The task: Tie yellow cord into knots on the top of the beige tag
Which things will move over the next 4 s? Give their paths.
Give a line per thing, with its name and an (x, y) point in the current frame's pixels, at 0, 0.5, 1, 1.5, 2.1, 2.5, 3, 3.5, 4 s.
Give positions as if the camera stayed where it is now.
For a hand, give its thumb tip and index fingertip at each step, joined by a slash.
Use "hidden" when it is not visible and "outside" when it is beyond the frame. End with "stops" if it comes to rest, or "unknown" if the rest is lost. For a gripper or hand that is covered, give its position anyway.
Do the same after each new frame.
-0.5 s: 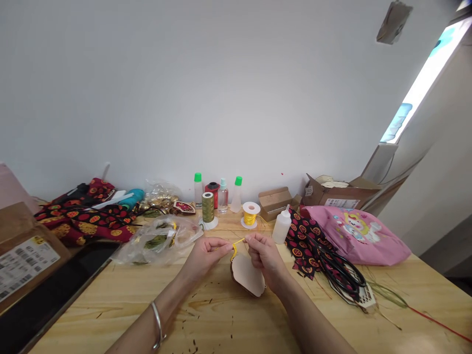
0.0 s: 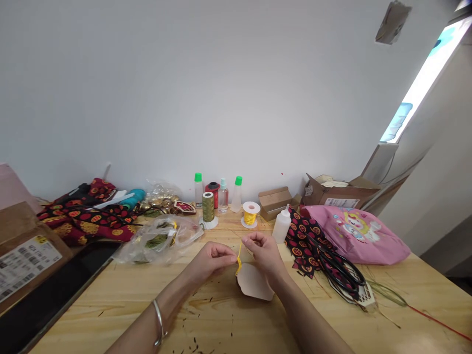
beige tag: (254, 282) (245, 278) (256, 283) (257, 296) (253, 297) (254, 293) (250, 285) stops
yellow cord: (239, 259) (232, 244) (232, 248) (232, 258) (236, 260) (237, 253) (235, 251) stops
left hand: (237, 257)/(237, 266) (229, 242)/(229, 255) (229, 244)/(227, 255) (233, 247)/(228, 258) (237, 251)/(227, 265) (236, 248)/(228, 262) (234, 247)/(235, 253) stops
right hand: (242, 239)/(244, 243) (232, 250)/(233, 235) (236, 255)/(236, 245) (234, 265)/(232, 269) (235, 245)/(234, 252) (240, 241)/(241, 250) (249, 234)/(249, 242) (248, 235)/(247, 235) (251, 232)/(249, 236)

